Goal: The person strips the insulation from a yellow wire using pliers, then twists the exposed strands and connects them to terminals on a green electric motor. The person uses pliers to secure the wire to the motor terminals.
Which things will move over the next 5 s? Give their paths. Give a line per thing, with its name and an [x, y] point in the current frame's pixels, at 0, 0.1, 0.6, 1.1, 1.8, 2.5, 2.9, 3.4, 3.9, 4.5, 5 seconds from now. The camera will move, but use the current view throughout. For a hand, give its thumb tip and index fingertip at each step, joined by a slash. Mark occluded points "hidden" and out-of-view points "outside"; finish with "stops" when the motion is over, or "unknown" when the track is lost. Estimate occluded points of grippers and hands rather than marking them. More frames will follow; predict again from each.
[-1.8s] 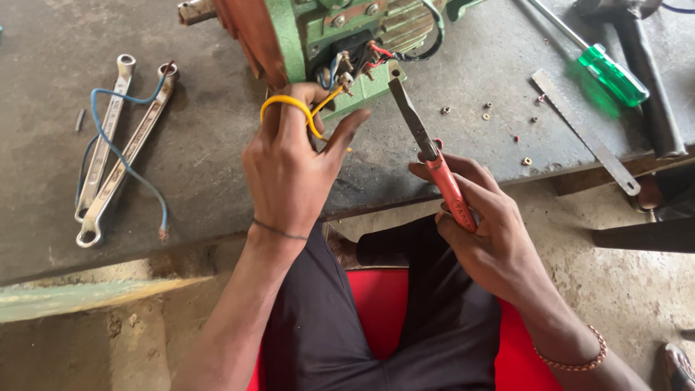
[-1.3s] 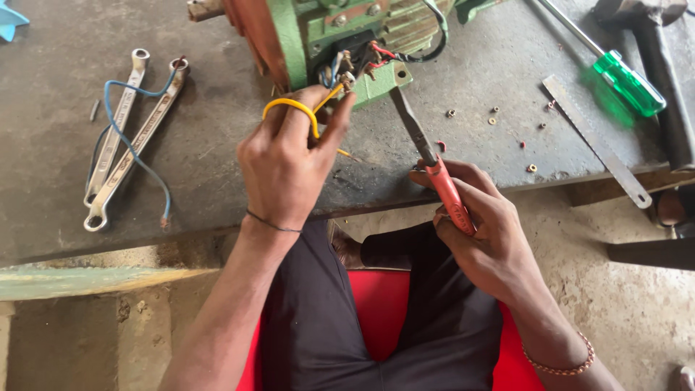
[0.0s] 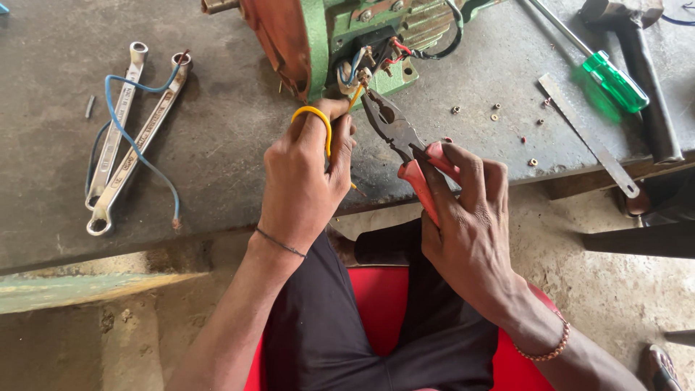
red-handled pliers: [413, 155] [411, 156] [404, 159] [406, 172] [412, 162] [407, 176] [449, 140] [445, 128] [437, 134] [446, 140] [518, 106]
yellow wire: [320, 115] [318, 112] [312, 112] [310, 111] [309, 113] [300, 100] [298, 99] [298, 77] [296, 80] [305, 98] [308, 87]
left hand: [347, 121]/[345, 109] [347, 120]/[346, 110] [343, 119]/[341, 111] [339, 117]/[337, 108] [341, 117]/[339, 109] [330, 108]/[328, 96] [336, 102]/[330, 90] [341, 99]/[328, 90] [340, 100]/[329, 91] [357, 108]/[336, 90] [360, 93]/[339, 91]
right hand: [436, 214]/[418, 162] [432, 214]/[416, 162] [423, 219]/[411, 168] [428, 238]/[409, 217] [436, 228]/[422, 170] [434, 245]/[399, 212] [478, 180]/[462, 140] [469, 169]/[460, 126] [465, 181]/[445, 131] [476, 207]/[450, 148] [512, 160]/[519, 112]

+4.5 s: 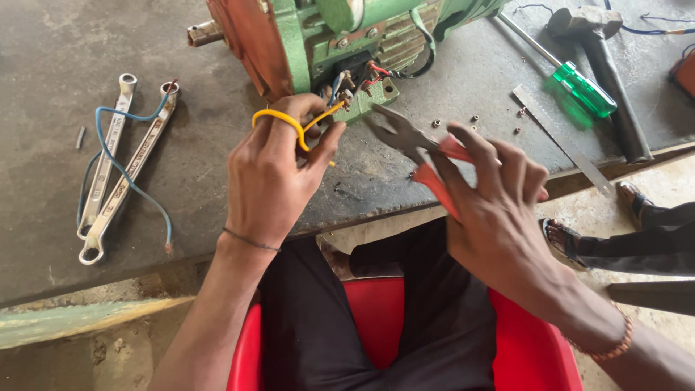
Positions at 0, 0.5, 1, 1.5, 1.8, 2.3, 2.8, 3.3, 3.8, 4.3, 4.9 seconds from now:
red-handled pliers: [429, 152] [495, 116] [484, 124] stops
yellow wire: [291, 119] [293, 109] [288, 108] [289, 119] [293, 130] [295, 122] [350, 38] [300, 88] [286, 117] [288, 131] [291, 139]
left hand: [341, 127]/[320, 111] [343, 112]/[323, 111] [339, 111]/[317, 116] [328, 129]/[312, 124] [322, 140]/[313, 123] [326, 125]/[316, 109] [337, 89]/[335, 69] [336, 106]/[322, 98] [327, 117]/[320, 101] [327, 133]/[315, 125] [325, 136]/[322, 124]
right hand: [462, 214]/[433, 159] [493, 167]/[497, 121] [358, 120]/[357, 106] [348, 108]/[355, 103] [352, 103]/[354, 114] [378, 116]/[381, 94] [352, 116]/[358, 98] [341, 113]/[357, 109] [353, 113]/[355, 101] [359, 111]/[370, 103] [481, 189]/[510, 154]

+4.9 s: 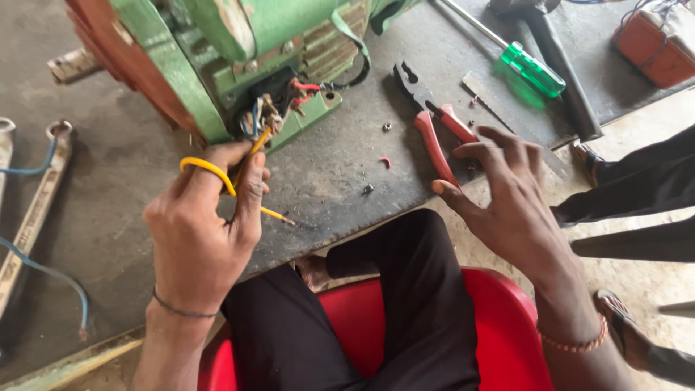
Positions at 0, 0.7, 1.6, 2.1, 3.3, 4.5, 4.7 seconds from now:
red-handled pliers: [437, 119] [465, 140] [350, 189] [350, 194] [343, 181] [449, 128] [438, 121]
yellow wire: [218, 172] [223, 156] [219, 156] [218, 155] [198, 120] [201, 117] [198, 122]
left hand: [259, 161]/[253, 148] [261, 157]/[255, 147] [255, 152]/[251, 144] [258, 151]/[250, 145] [261, 130]/[238, 130] [264, 124]/[230, 138] [264, 126]/[233, 140]
right hand: [440, 187]/[464, 148] [490, 193]/[451, 150] [386, 244]/[361, 186] [409, 274]/[350, 212] [371, 239]/[354, 180] [466, 182]/[454, 144] [457, 173]/[441, 133]

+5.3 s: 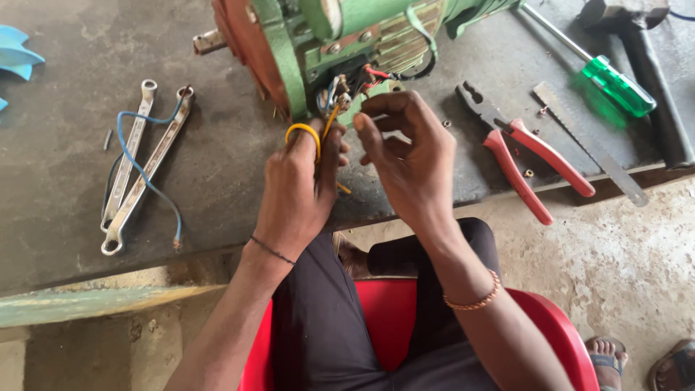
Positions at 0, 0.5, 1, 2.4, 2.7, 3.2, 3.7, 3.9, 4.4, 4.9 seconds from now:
yellow wire: [313, 133] [313, 137] [306, 137] [310, 142] [309, 142] [320, 145] [314, 151] [313, 151] [320, 143] [297, 147]
small metal nut: [537, 128] [537, 128] [537, 128] [537, 128] [537, 128] [537, 128] [537, 128] [537, 128] [495, 135] [348, 112]
small brass washer: [490, 132] [490, 132] [490, 132] [490, 132] [486, 139] [476, 171] [480, 156] stops
left hand: [337, 137]/[336, 137] [335, 143]/[330, 150] [329, 142]/[322, 149] [342, 147]/[342, 134] [338, 143]/[336, 129] [344, 152]/[330, 126] [339, 150]/[336, 128] [339, 152]/[335, 128] [343, 150]/[333, 122] [327, 144]/[322, 126]
right hand: [359, 121]/[365, 105] [341, 119]/[352, 112] [335, 115]/[347, 109] [544, 124]/[548, 105] [490, 159]/[486, 136] [481, 211]/[474, 172] [524, 164]/[520, 135] [554, 140]/[554, 120] [495, 132]/[496, 112] [355, 119]/[359, 104]

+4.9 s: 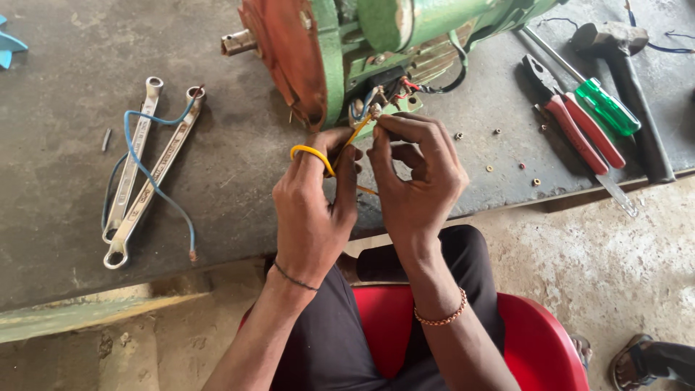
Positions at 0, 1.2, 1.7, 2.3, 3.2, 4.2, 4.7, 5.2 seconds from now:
right hand: [379, 129]/[385, 115] [380, 126]/[391, 119] [380, 127]/[391, 121] [381, 125]/[389, 124] [377, 122]/[384, 128] [378, 123]/[377, 127] [517, 133]/[527, 122] [573, 128]/[583, 112]

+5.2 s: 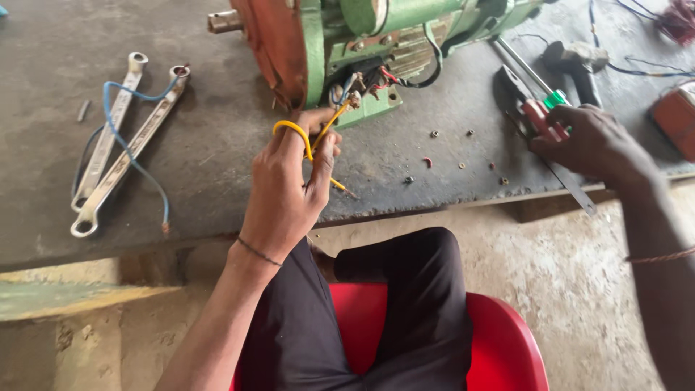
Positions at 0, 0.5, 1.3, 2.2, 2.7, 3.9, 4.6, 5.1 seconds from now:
red-handled pliers: [535, 113] [463, 183] [411, 178] [404, 171] [408, 183] [426, 170] [410, 172] [426, 177]
yellow wire: [301, 131] [306, 131] [303, 123] [308, 118] [309, 117] [313, 116] stops
left hand: [329, 138]/[333, 118] [333, 140]/[334, 126] [328, 131]/[334, 126] [331, 133]/[334, 124] [331, 130]/[334, 121] [330, 127]/[335, 109] [331, 126]/[334, 101] [332, 124]/[333, 104]
right hand: [540, 138]/[549, 123] [484, 256]/[478, 198] [426, 232]/[418, 180] [425, 241]/[408, 194] [423, 265]/[401, 199] [443, 247]/[429, 175] [432, 241]/[409, 190] [439, 254]/[426, 182]

